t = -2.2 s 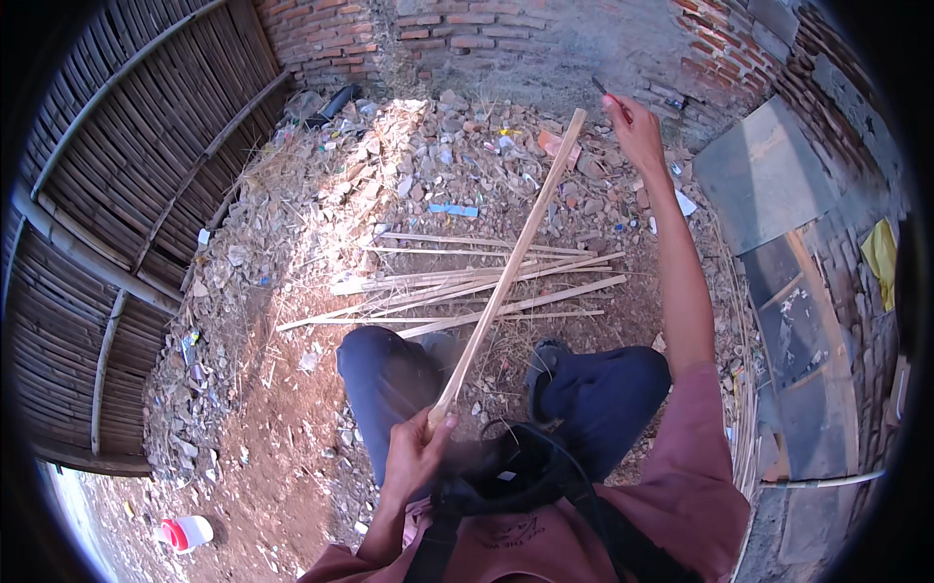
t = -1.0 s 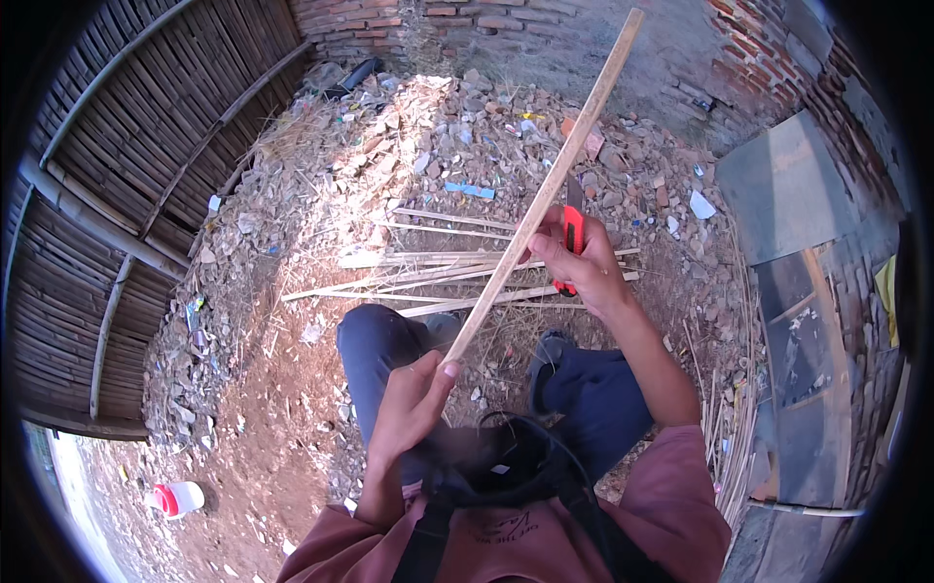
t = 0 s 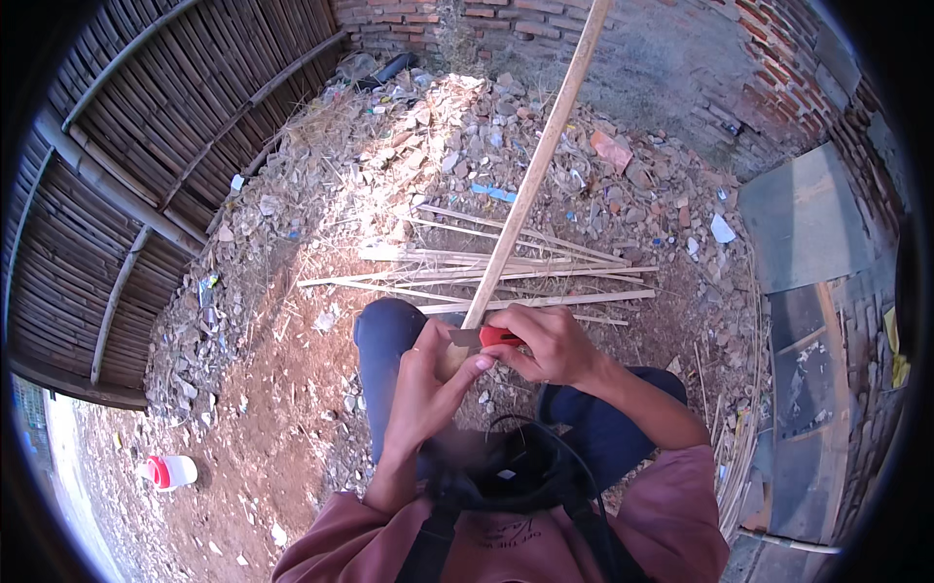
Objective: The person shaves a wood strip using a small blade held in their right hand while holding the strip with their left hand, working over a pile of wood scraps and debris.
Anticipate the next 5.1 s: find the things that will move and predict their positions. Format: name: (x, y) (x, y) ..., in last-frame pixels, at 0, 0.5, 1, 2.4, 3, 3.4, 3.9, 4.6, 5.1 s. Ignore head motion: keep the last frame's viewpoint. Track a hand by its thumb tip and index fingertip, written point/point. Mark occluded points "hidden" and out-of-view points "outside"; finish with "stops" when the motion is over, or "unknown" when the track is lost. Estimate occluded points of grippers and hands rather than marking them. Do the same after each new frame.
long pale wood strip: (528, 189) (526, 196) (518, 196) (514, 194) (509, 194) (509, 190) (515, 192) (516, 181) (517, 179)
left hand: (489, 356)/(461, 343) (489, 360)/(466, 344) (486, 357)/(466, 342) (488, 354)/(468, 348) (486, 348)/(476, 337) (485, 344)/(475, 332) (487, 351)/(476, 341) (485, 342)/(483, 332) (488, 340)/(485, 350)
right hand: (484, 355)/(492, 327) (485, 357)/(488, 330) (486, 353)/(490, 329) (486, 353)/(487, 334) (486, 349)/(490, 328) (489, 342)/(495, 325) (489, 347)/(494, 333) (491, 337)/(496, 323) (491, 334)/(498, 316)

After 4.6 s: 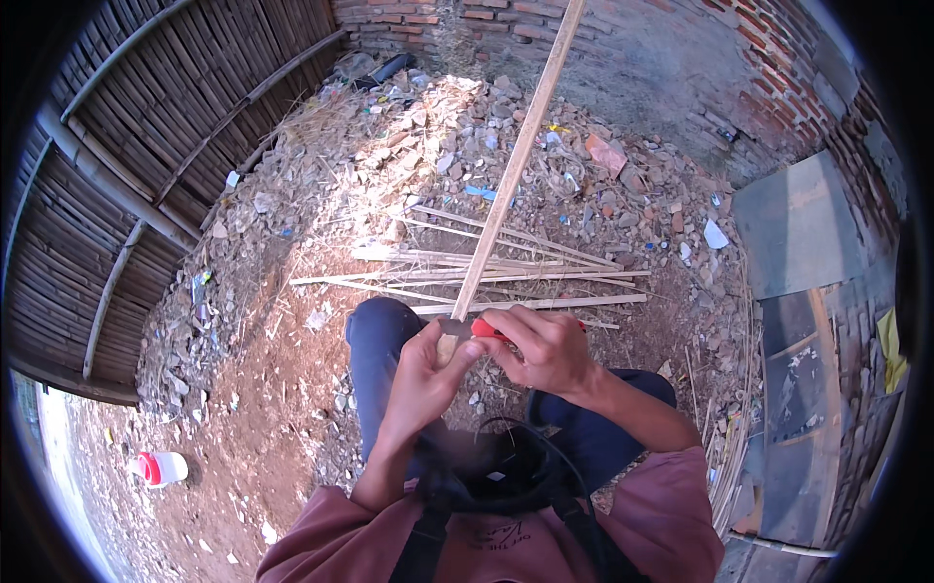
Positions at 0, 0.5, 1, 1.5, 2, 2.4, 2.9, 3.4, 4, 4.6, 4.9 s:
long pale wood strip: (509, 184) (511, 181) (528, 227) (492, 232) (503, 217) (498, 223) (494, 220) stops
red utility knife: (483, 329) (483, 325) (545, 247) (604, 202) (568, 248) (504, 311) (478, 340) (475, 343) (476, 347) (475, 341) (477, 337)
left hand: (475, 343)/(474, 332) (479, 340)/(476, 350) (482, 376)/(465, 398) (444, 383)/(435, 404) (461, 354)/(461, 371) (469, 350)/(466, 360) (486, 362)/(469, 349) (486, 361)/(470, 349) (486, 361)/(468, 350) (483, 357)/(475, 356) (480, 354)/(472, 354)
right hand: (481, 337)/(487, 323) (482, 334)/(489, 316) (536, 253)/(544, 239) (592, 214)/(593, 210) (556, 261)/(565, 256) (493, 323)/(501, 306) (470, 355)/(477, 334) (471, 356)/(475, 335) (473, 360)/(477, 339) (475, 350)/(476, 333) (476, 346)/(479, 328)

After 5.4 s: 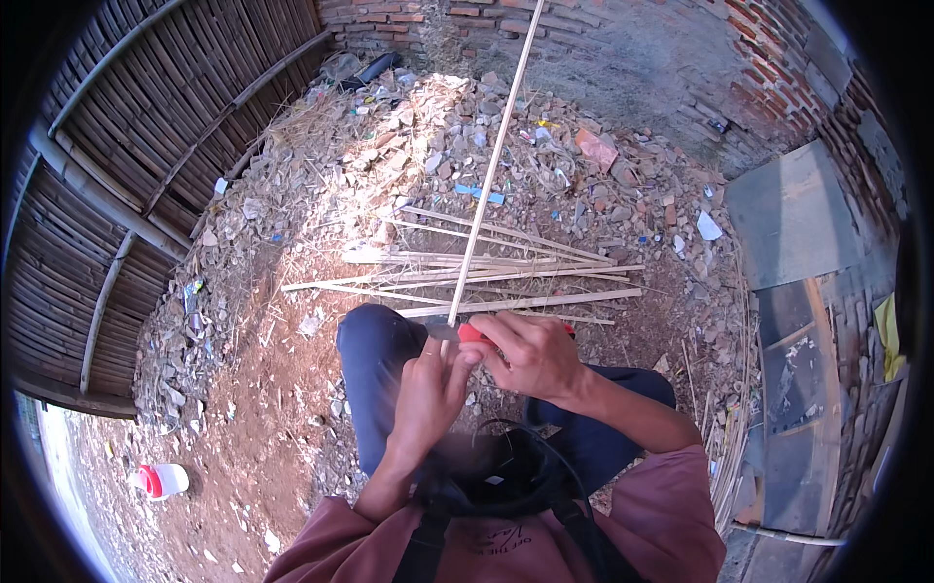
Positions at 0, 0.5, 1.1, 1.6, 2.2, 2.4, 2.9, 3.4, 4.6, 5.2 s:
long pale wood strip: (480, 213) (488, 234) (488, 238) (503, 269) (492, 262) (476, 252) (461, 254) (462, 234) stops
red utility knife: (471, 334) (510, 268) (515, 260) (568, 199) (607, 200) (570, 205) (463, 336) (459, 346) (459, 343) (459, 339)
left hand: (476, 347)/(460, 352) (479, 357)/(451, 378) (470, 375)/(442, 389) (454, 407)/(435, 417) (440, 397)/(434, 411) (440, 373)/(441, 386) (461, 359)/(457, 357) (468, 363)/(453, 350) (463, 364)/(456, 345) (459, 357)/(450, 363)
right hand: (474, 347)/(476, 325) (497, 288)/(506, 275) (508, 269)/(514, 256) (558, 202)/(563, 199) (601, 203)/(603, 204) (567, 218)/(564, 215) (463, 348)/(463, 326) stops

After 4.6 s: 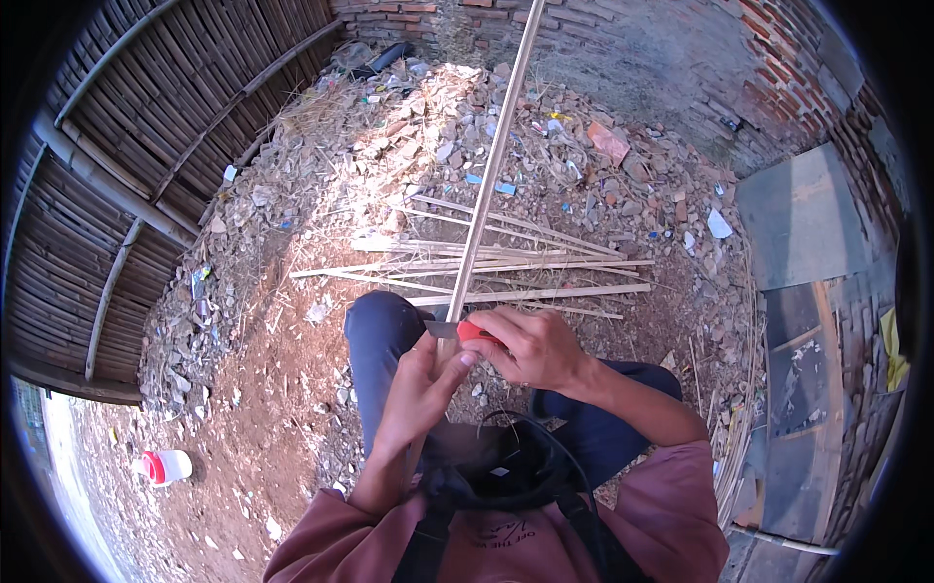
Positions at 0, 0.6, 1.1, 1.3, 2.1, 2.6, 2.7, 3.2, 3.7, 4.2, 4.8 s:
long pale wood strip: (477, 222) (478, 217) (481, 220) (481, 220) (508, 244) (499, 231) (495, 226) (503, 212) (510, 185) (516, 198) (516, 233)
red utility knife: (470, 331) (470, 327) (474, 317) (474, 315) (589, 184) (520, 272) (494, 300) (481, 319) (488, 311) (529, 258) (601, 189)
left hand: (473, 353)/(466, 333) (470, 345)/(460, 351) (474, 338)/(457, 349) (470, 340)/(453, 349) (464, 382)/(448, 398) (461, 361)/(457, 381) (466, 359)/(458, 370) (456, 351)/(467, 362) (454, 342)/(472, 340) (454, 357)/(466, 351) (454, 375)/(464, 369)
right hand: (472, 345)/(474, 320) (472, 342)/(474, 317) (475, 330)/(482, 314) (474, 328)/(485, 315) (581, 192)/(583, 189) (513, 280)/(521, 266) (487, 312)/(498, 296) (474, 334)/(485, 314) (481, 324)/(497, 311) (514, 271)/(527, 259) (596, 192)/(597, 198)

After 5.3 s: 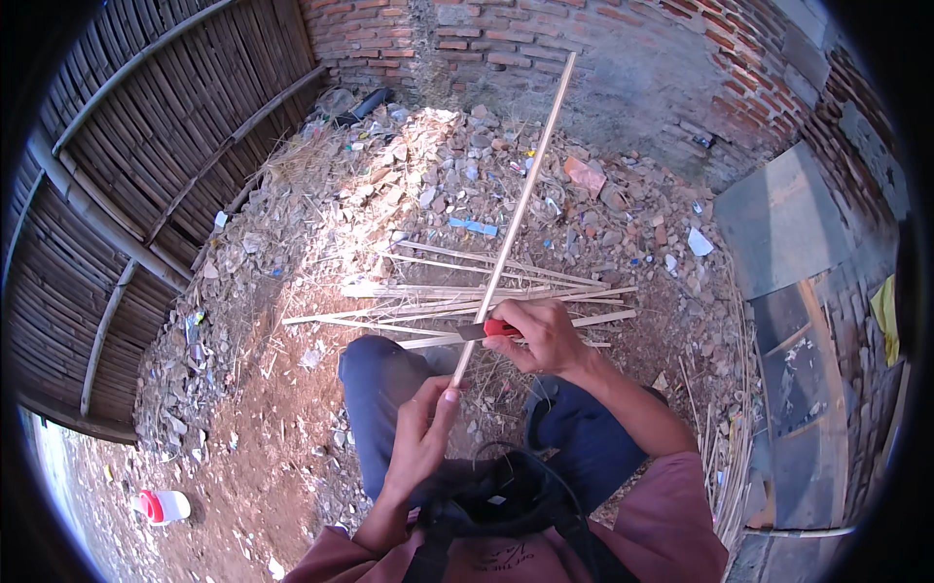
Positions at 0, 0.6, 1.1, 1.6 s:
long pale wood strip: (506, 245) (502, 218) (494, 224) (495, 223)
red utility knife: (496, 328) (481, 358) (472, 367) (473, 365)
left hand: (451, 391)/(464, 387) (461, 378)/(447, 366) (462, 380)/(441, 366) (460, 386)/(433, 380)
right hand: (483, 340)/(498, 325) (466, 376)/(480, 354) stops

